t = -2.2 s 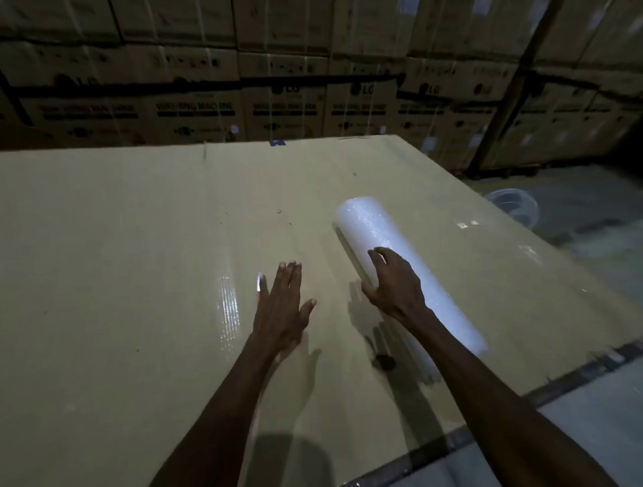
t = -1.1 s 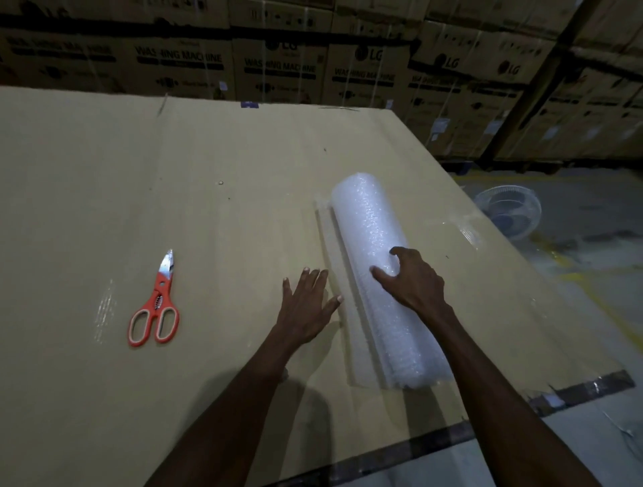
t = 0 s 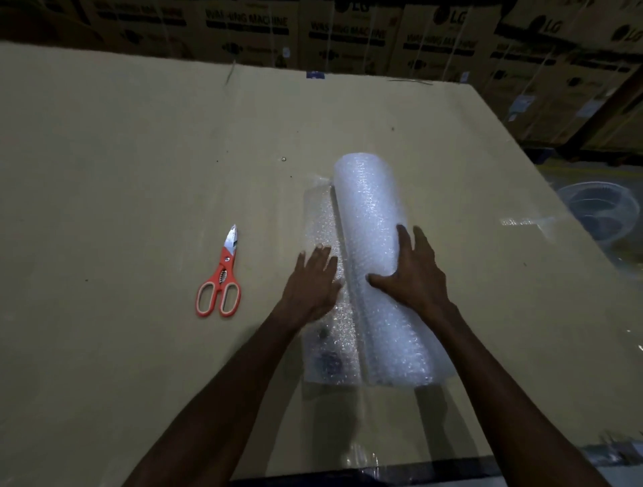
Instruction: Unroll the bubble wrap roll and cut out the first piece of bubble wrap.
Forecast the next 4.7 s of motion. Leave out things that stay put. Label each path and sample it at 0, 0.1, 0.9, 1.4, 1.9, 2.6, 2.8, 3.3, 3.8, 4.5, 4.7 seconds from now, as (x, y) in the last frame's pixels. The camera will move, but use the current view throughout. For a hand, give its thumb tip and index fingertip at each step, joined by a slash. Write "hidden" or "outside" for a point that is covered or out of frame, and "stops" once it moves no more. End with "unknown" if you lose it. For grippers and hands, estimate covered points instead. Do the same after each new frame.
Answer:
bubble wrap roll: (385, 267) (388, 268) (395, 270) (409, 264) (414, 273) (423, 272) stops
orange-handled scissors: (223, 274) (223, 274) (223, 274) (223, 274) (223, 274) (161, 284) (144, 301) (137, 304) (158, 325) outside outside
left hand: (339, 280)/(332, 256) (353, 289)/(334, 257) (277, 302)/(267, 266) (234, 314)/(227, 280) (223, 312)/(218, 276) (147, 302)/(144, 287) (111, 312)/(121, 291) (64, 330)/(76, 310) (86, 339)/(95, 322) (233, 388)/(227, 348) (237, 373)/(230, 333)
right hand: (368, 277)/(399, 226) (375, 278)/(371, 234) (391, 269)/(389, 248) (400, 280)/(412, 238) (382, 289)/(413, 248) (211, 315)/(229, 281) (141, 320)/(156, 314) (113, 335)/(152, 317) (133, 354)/(133, 351) outside outside

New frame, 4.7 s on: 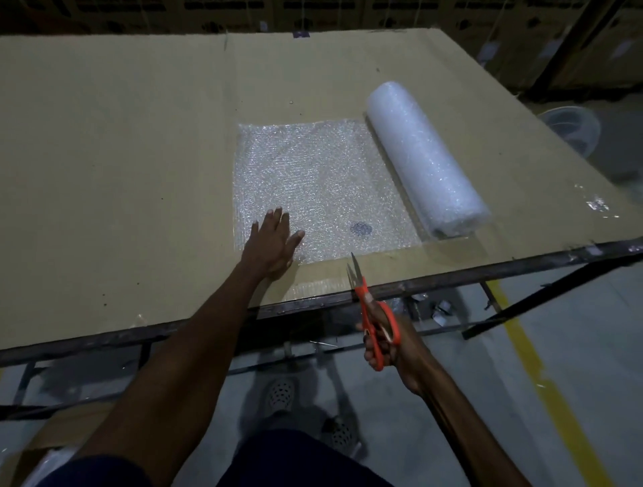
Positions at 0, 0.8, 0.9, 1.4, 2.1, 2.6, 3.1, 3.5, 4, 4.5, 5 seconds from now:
orange-handled scissors: (369, 308) (339, 282) (339, 280) (340, 287) (332, 267) (329, 260) (330, 259) (330, 257) (327, 249) (323, 239) (322, 233)
right hand: (364, 302)/(356, 329) (333, 284)/(334, 309) (332, 286)/(334, 309) (335, 295)/(338, 318) (326, 269)/(327, 297) (322, 263)/(325, 290) (322, 260)/(326, 287) (322, 259)/(327, 284) (318, 252)/(325, 276) (314, 241)/(322, 265) (311, 237)/(323, 260)

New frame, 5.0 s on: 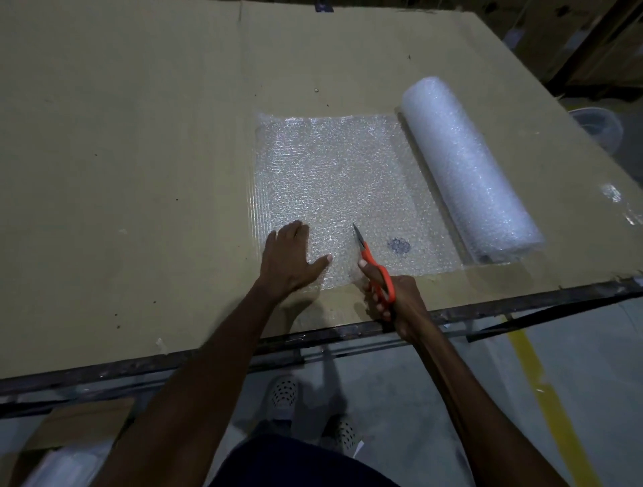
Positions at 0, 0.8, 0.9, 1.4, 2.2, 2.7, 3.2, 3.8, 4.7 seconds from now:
orange-handled scissors: (372, 261) (369, 252) (369, 254) (367, 254) (367, 245) (369, 239) (365, 235) (359, 220) (354, 210)
left hand: (327, 255)/(304, 231) (320, 221)/(302, 196) (320, 221)/(301, 196) (320, 221)/(301, 196) (319, 222)/(300, 197) (322, 220)/(303, 194) (322, 199)/(302, 172) stops
right hand: (356, 262)/(366, 287) (357, 255)/(363, 280) (357, 258)/(365, 282) (355, 259)/(359, 282) (357, 249)/(367, 272) (358, 244)/(365, 265) (353, 242)/(363, 262) (349, 224)/(357, 245) (343, 217)/(355, 236)

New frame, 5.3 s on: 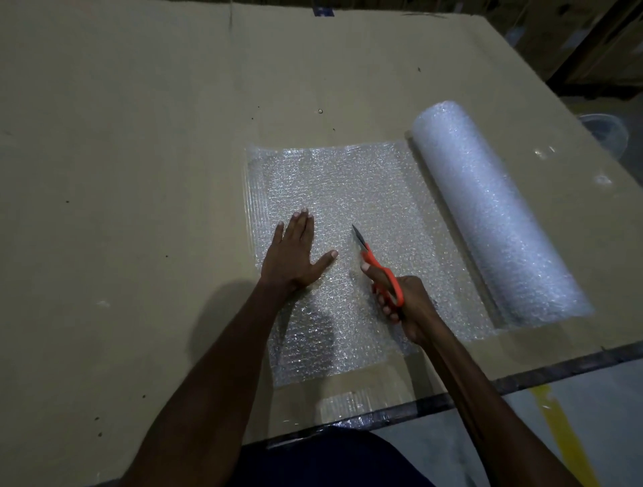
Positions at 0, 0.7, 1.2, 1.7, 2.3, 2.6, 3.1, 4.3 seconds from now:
orange-handled scissors: (374, 263) (368, 256) (367, 249) (360, 241) (354, 227) (352, 221) (348, 214) (342, 200)
left hand: (333, 252)/(308, 216) (332, 253)/(308, 216) (329, 228)/(308, 204) (317, 217)/(299, 188) (317, 217)/(299, 188) (317, 217)/(299, 188) (317, 218)/(298, 188) (313, 203)/(293, 170)
right hand: (361, 268)/(373, 293) (355, 259)/(369, 282) (356, 254)/(366, 277) (349, 246)/(363, 269) (341, 231)/(355, 254) (339, 221)/(351, 248) (335, 216)/(350, 240) (330, 204)/(342, 227)

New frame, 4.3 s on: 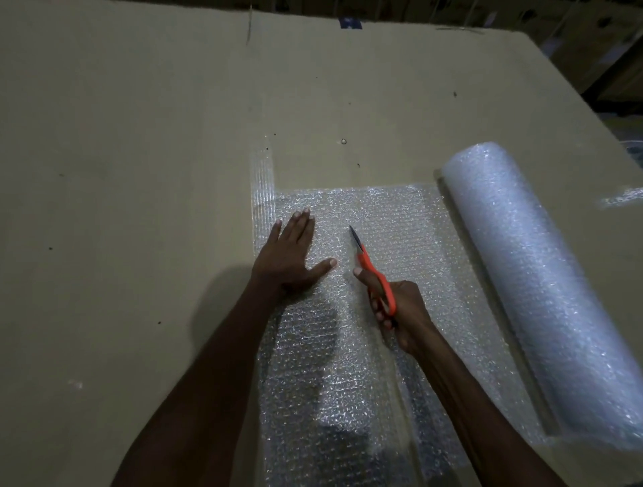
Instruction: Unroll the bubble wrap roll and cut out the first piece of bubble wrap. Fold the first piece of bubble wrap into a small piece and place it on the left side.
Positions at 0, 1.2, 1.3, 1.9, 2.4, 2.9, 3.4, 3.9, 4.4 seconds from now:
orange-handled scissors: (369, 267) (360, 245) (361, 246) (358, 232) (356, 230) (355, 222) (362, 245) (348, 254) (363, 293)
cut piece of bubble wrap: hidden hidden hidden hidden hidden hidden (314, 350) (305, 358) (277, 350)
left hand: (332, 259)/(310, 215) (332, 264)/(305, 220) (332, 264)/(305, 220) (332, 264)/(305, 220) (332, 263)/(305, 219) (331, 263)/(305, 219) (325, 272)/(300, 226) (315, 291)/(291, 241) (289, 285)/(266, 236)
right hand: (355, 271)/(368, 299) (347, 249)/(361, 276) (346, 252)/(362, 278) (343, 236)/(355, 261) (341, 235)/(353, 258) (341, 223)/(349, 248) (346, 251)/(361, 263) (334, 260)/(347, 280) (361, 310)/(366, 310)

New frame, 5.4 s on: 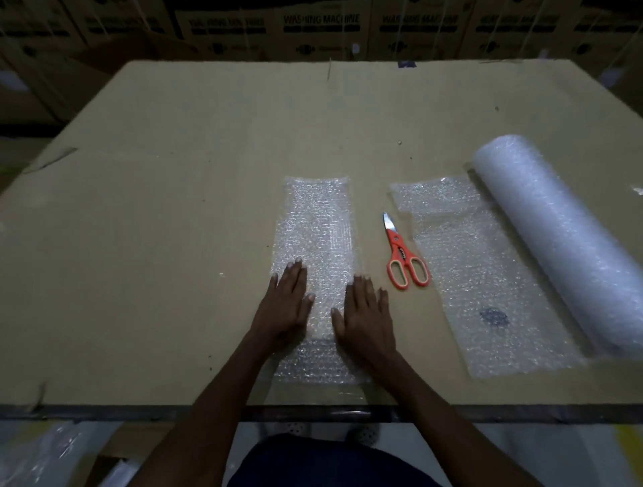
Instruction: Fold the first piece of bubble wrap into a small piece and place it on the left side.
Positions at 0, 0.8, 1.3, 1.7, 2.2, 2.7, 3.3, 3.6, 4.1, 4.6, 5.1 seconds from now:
cut piece of bubble wrap: (318, 269) (297, 260) (296, 269) (287, 262) (294, 229) (302, 212) (302, 208) (301, 212) (300, 211) (297, 205) (295, 203)
left hand: (312, 295)/(304, 268) (285, 312)/(283, 273) (281, 378)/(281, 353) (266, 319)/(271, 311) (264, 221)/(263, 212) (270, 178)/(271, 176) (279, 183)/(268, 167) (290, 216)/(286, 205) (289, 220)/(285, 203) (281, 220)/(278, 204) (277, 245)/(281, 240)
right hand: (337, 316)/(353, 301) (309, 297)/(338, 268) (317, 374)/(328, 357) (318, 334)/(328, 339) (333, 217)/(330, 218) (334, 181)/(333, 178) (321, 175)/(329, 164) (304, 212)/(309, 205) (297, 220)/(306, 201) (311, 222)/(315, 208) (311, 240)/(312, 244)

